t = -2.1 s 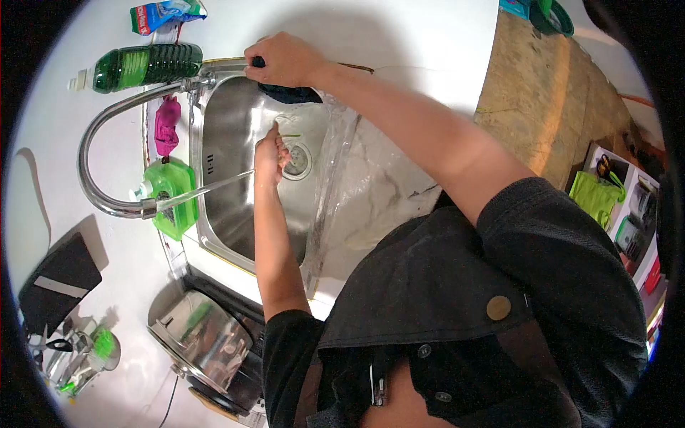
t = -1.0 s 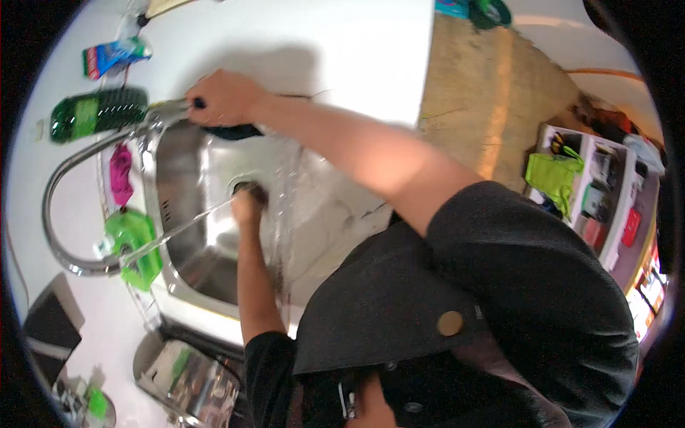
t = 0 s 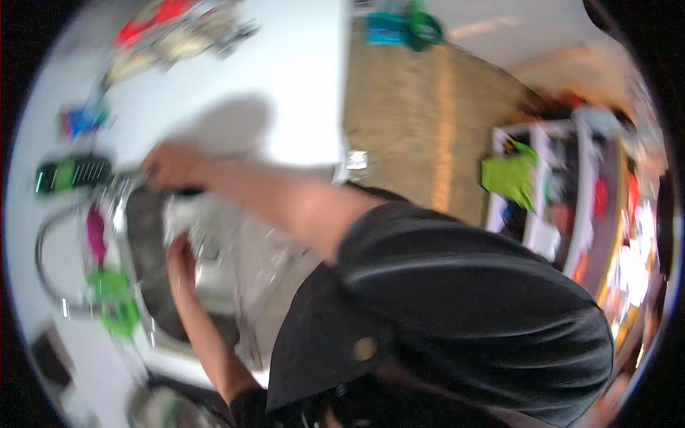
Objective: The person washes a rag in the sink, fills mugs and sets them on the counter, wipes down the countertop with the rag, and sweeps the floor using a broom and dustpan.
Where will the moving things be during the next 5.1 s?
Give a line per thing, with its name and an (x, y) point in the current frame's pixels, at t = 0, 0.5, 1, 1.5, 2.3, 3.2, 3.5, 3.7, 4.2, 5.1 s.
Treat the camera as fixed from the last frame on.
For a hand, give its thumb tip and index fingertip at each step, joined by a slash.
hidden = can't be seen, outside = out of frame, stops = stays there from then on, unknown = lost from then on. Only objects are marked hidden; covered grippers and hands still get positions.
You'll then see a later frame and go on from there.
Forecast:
dark teal rag: (186, 190) (183, 193) (189, 196) (189, 199) (196, 246) (157, 276) (183, 250) (188, 274) (147, 267) (173, 268)
curved chrome faucet spout: (40, 246) (73, 344) hidden hidden hidden (54, 270) stops
left hand: (180, 238)/(183, 232) (120, 323)/(146, 343) (185, 355)/(203, 356) (373, 328)/(376, 329) (347, 273)/(338, 270) (184, 251)/(178, 241) (180, 237)/(167, 234) (161, 262)/(160, 259) (140, 288)/(138, 278) (151, 280)/(159, 273)
right hand: (154, 187)/(156, 179) (148, 178)/(152, 171) (147, 181)/(153, 171) (151, 194)/(154, 185) (171, 271)/(166, 275) (108, 300)/(107, 304) (122, 253)/(113, 251) (117, 252)/(121, 237) (120, 247)/(127, 248) (146, 266)/(153, 265)

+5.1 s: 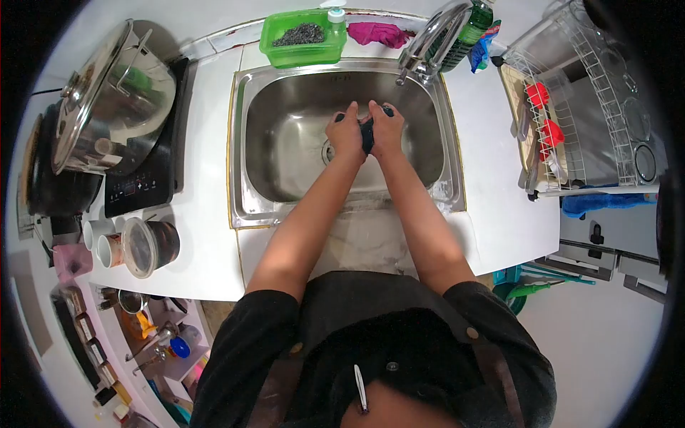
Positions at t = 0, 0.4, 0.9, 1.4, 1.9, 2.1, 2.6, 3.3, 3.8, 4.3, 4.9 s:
dark teal rag: (366, 134) (360, 120) (350, 130) (400, 172) (484, 238) (491, 222) (449, 137) (212, 163) (224, 179) (283, 301) (383, 288)
left hand: (350, 102)/(356, 113) (365, 114)/(357, 117) (329, 113)/(314, 107) (336, 165)/(334, 158) (469, 217)/(473, 200) (435, 202)/(437, 198) (290, 321)/(294, 316) (168, 337)/(171, 335) (177, 331)/(182, 333) (264, 360)/(267, 358) (328, 369)/(328, 366)
right hand: (371, 102)/(372, 112) (364, 114)/(360, 112) (364, 102)/(372, 105) (455, 155)/(464, 136) (515, 222)/(533, 213) (462, 208)/(492, 189) (464, 118)/(456, 113) (199, 196)/(198, 163) (218, 203)/(208, 182) (310, 316)/(299, 313) (401, 291)/(387, 285)

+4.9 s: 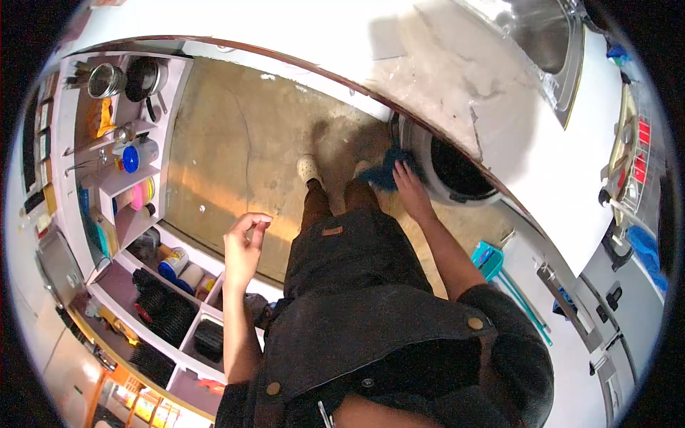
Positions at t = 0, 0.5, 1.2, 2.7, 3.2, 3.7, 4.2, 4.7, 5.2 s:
dark teal rag: (387, 171) (383, 131) (470, 265) outside stops
round lidded plastic container: hidden hidden hidden hidden outside (606, 253) (605, 241) stops
left hand: (262, 224)/(265, 220) (298, 215)/(303, 211) (288, 233)/(294, 224) unknown
right hand: (406, 189)/(396, 170) (394, 150)/(386, 134) (474, 251)/(473, 250) unknown

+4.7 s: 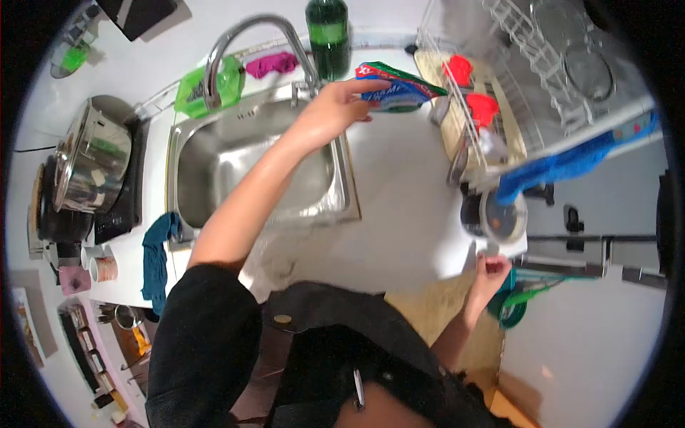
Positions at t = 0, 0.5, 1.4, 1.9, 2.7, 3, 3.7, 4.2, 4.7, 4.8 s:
blue detergent packet: (396, 88) (380, 360) (432, 285) hidden hidden hidden hidden hidden hidden hidden
left hand: (370, 109)/(388, 86) (335, 362)/(374, 354) (304, 370)/(308, 363) (325, 381)/(325, 371) (224, 377)/(218, 366) (189, 375)/(185, 364) (212, 390)/(214, 390) (110, 337)/(114, 337) (98, 279)/(98, 274) (100, 281)/(101, 278)
right hand: (479, 254)/(494, 254) (407, 369)/(410, 367) (435, 299)/(435, 298) (424, 240)/(425, 239) (395, 339)/(393, 333) (240, 368)/(243, 360) (107, 348)/(109, 345) (109, 332)/(111, 325) (121, 329)/(123, 317) (101, 309)/(104, 298)

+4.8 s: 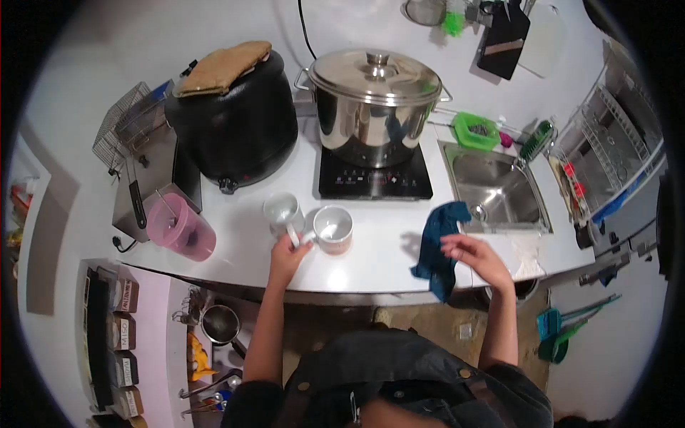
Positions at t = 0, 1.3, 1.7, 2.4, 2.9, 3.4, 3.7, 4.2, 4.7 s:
plain white mug: (283, 213) hidden (299, 234) (283, 95) (358, 70) (352, 88) (350, 98) (379, 97) (388, 63)
white mug with orange print: (333, 229) (351, 248) stops
tan pot holder: (223, 67) hidden (384, 64) (448, 74) (528, 186) (523, 199) stops
steel pot lid: (376, 75) (376, 75) (376, 75) (431, 85) (514, 187) (511, 197) stops

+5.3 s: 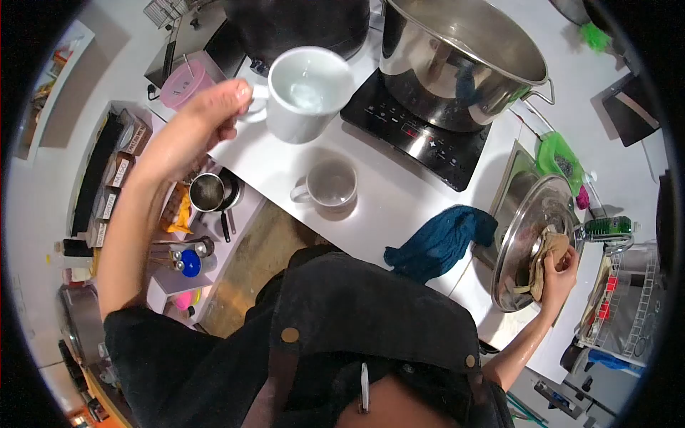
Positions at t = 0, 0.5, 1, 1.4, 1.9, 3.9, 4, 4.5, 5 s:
plain white mug: (306, 93) (291, 166) (292, 154) (290, 138) (324, 14) hidden (383, 19) (289, 145) (293, 158)
tan pot holder: (548, 262) (544, 259) (542, 267) (545, 265) (546, 269) hidden (545, 281) (542, 269) (543, 271)
left hand: (252, 88)/(240, 111) (263, 171)/(254, 170) (274, 173)/(266, 167) (270, 186)/(272, 176) (243, 0)/(237, 30) unknown

